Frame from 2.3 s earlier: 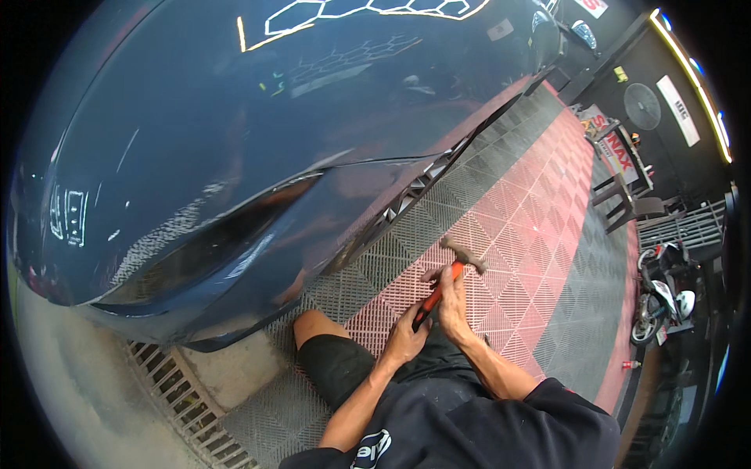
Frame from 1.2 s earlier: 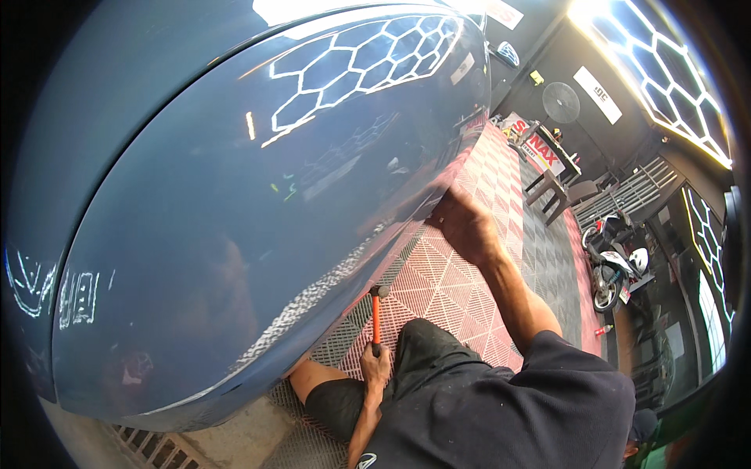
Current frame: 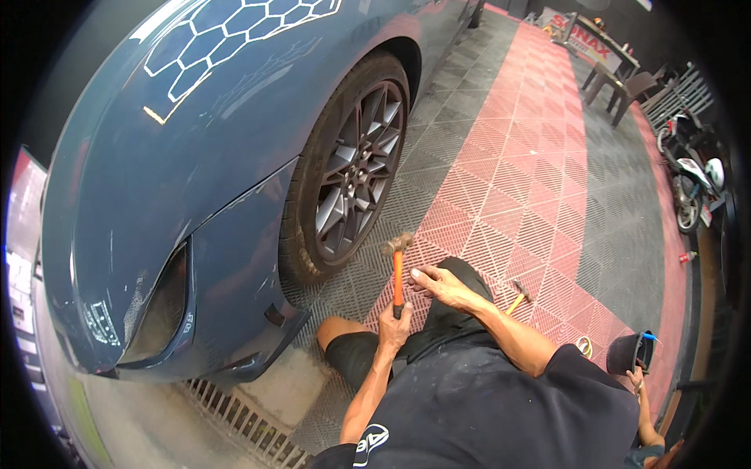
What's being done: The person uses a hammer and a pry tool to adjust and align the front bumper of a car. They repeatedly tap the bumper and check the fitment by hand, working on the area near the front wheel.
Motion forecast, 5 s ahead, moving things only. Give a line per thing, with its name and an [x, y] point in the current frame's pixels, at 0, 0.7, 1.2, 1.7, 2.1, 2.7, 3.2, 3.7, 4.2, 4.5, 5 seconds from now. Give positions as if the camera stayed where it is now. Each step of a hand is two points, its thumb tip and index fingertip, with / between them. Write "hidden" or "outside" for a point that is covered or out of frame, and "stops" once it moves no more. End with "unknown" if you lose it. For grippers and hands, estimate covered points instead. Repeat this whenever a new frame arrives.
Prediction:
orange-handled hammer: [398, 277] [353, 174] [380, 182] [335, 164] [358, 183] [342, 189] [363, 203] [346, 177] [424, 208] [428, 272] [410, 281]
left hand: [408, 303]/[407, 304] [274, 227]/[291, 211] [247, 228]/[273, 199] [250, 230]/[273, 204] [252, 228]/[274, 202] [256, 226]/[278, 202] [259, 226]/[278, 202] [262, 223]/[279, 201] [334, 238]/[338, 219] [428, 300]/[427, 294] [423, 307]/[421, 298]
right hand: [416, 272]/[410, 275] [344, 192]/[344, 189] [344, 191]/[346, 189] [329, 182]/[332, 185] [331, 194]/[338, 192] [329, 203]/[334, 200] [330, 209]/[337, 204] [333, 194]/[336, 196] [414, 210]/[414, 223] [426, 258]/[425, 270] [421, 279]/[422, 284]

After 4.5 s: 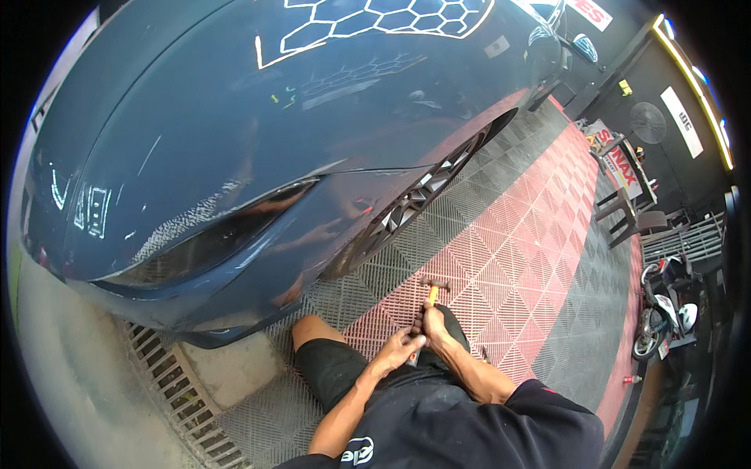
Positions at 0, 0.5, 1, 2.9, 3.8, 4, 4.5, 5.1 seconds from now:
orange-handled hammer: [427, 311] [403, 313] [394, 318] [413, 312] stops
left hand: [422, 336]/[420, 330] [407, 341]/[406, 332] [406, 343]/[403, 335] [361, 168]/[375, 133] [390, 153]/[392, 121] [393, 154]/[396, 125] [367, 279]/[384, 256] [346, 384]/[337, 368]
right hand: [427, 298]/[423, 308] [410, 314]/[408, 319] [462, 243]/[455, 252] [514, 103]/[463, 74] [513, 86]/[478, 56] [519, 90]/[487, 59] [487, 113]/[441, 86] [487, 110]/[429, 93]

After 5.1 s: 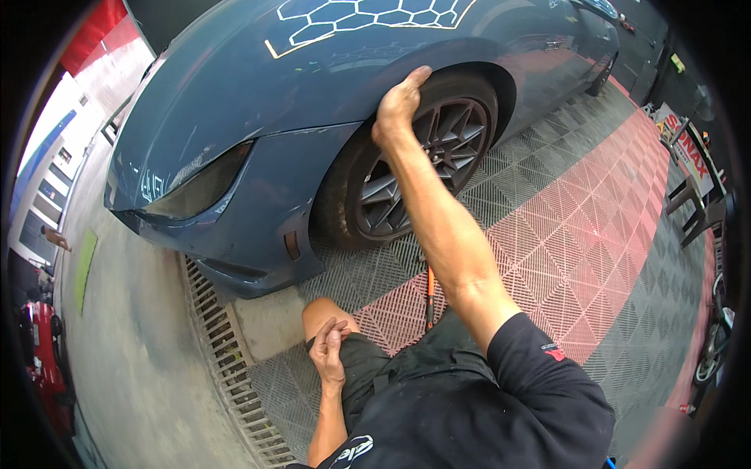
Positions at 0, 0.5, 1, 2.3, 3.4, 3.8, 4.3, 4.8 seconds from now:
left hand: [334, 332]/[334, 319] [319, 315]/[321, 307] [335, 312]/[339, 306] [278, 288]/[288, 263] [287, 288]/[297, 263] [286, 286]/[296, 259] [288, 287]/[300, 274] [288, 286]/[298, 260]
right hand: [431, 69]/[396, 72] [328, 129]/[330, 142] [326, 124]/[330, 145] [327, 125]/[345, 139] [331, 129]/[341, 148] [332, 129]/[343, 149] [342, 130]/[336, 144] [327, 157]/[336, 130]

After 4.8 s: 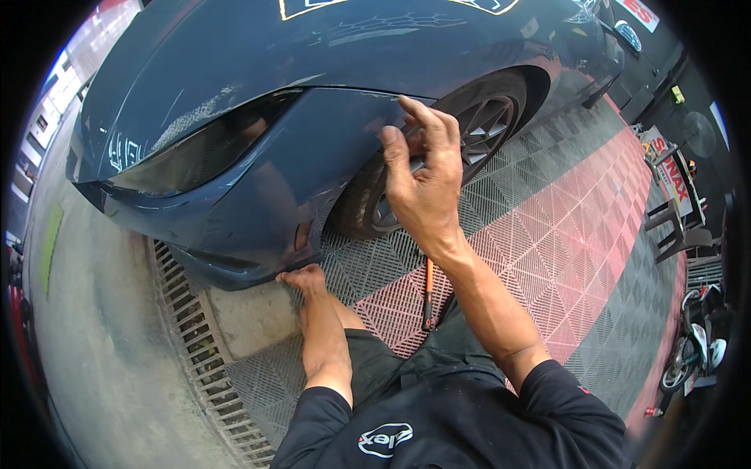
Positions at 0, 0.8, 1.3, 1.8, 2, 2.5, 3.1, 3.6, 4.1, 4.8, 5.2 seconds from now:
left hand: [274, 277]/[285, 247] [271, 269]/[279, 258] [265, 283]/[279, 257] [278, 284]/[300, 266] [276, 288]/[296, 274] [283, 287]/[303, 279] [248, 321]/[248, 334] [259, 307]/[258, 319] [258, 306]/[255, 315] [248, 315]/[245, 324] [223, 335]/[223, 344]
right hand: [389, 135]/[406, 103] [397, 141]/[443, 102] [383, 231]/[396, 178] [498, 322]/[507, 317] [498, 360]/[504, 354] [514, 288]/[513, 295] [574, 57]/[540, 49] [421, 139]/[449, 122] [468, 126]/[455, 119] [461, 112]/[437, 116] [448, 105]/[421, 122]

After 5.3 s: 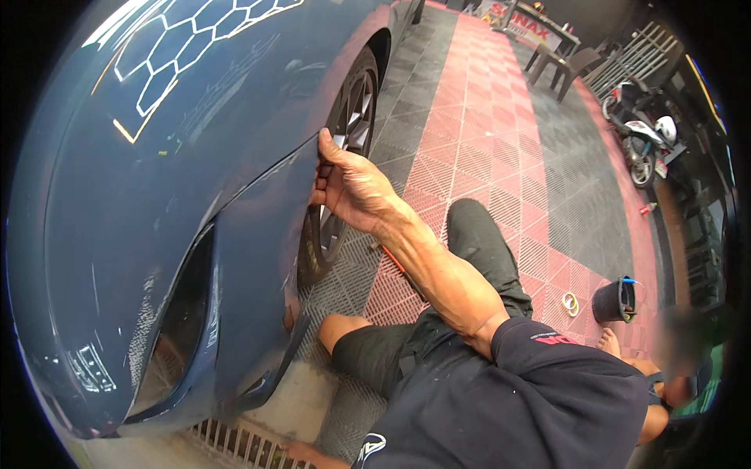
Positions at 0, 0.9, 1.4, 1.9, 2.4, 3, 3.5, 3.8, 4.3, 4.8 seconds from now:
left hand: [280, 443]/[286, 446] [259, 267]/[271, 222] [258, 273]/[272, 223] [255, 278]/[282, 228] [265, 260]/[284, 215] [254, 271]/[271, 226] [259, 267]/[271, 224] [258, 265]/[274, 219] [279, 254]/[286, 231] [289, 245]/[240, 239]
right hand: [329, 131]/[310, 161] [300, 132]/[273, 163] [302, 135]/[281, 171] [297, 142]/[276, 182] [306, 132]/[297, 172] [326, 155]/[307, 182] [317, 150]/[293, 179] [302, 140]/[287, 179] [335, 150]/[308, 185] [394, 184]/[382, 199]

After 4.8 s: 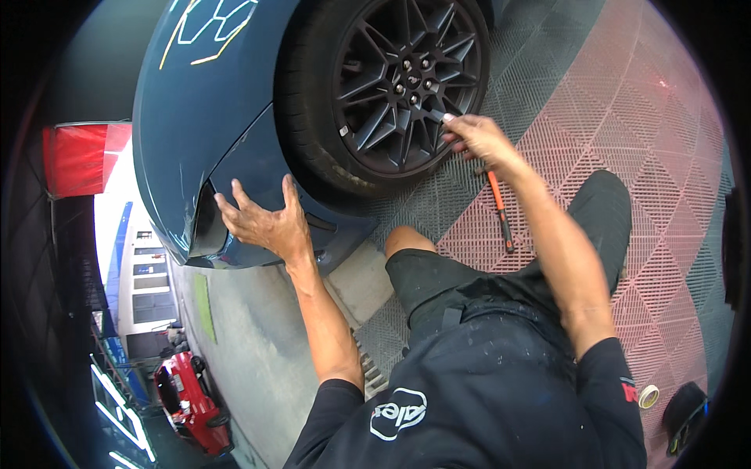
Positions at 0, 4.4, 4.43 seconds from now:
left hand: [295, 171]/[243, 175] [256, 124]/[177, 127] [254, 122]/[175, 122]
right hand: [455, 112]/[456, 125] [454, 112]/[459, 121] [420, 114]/[420, 122]

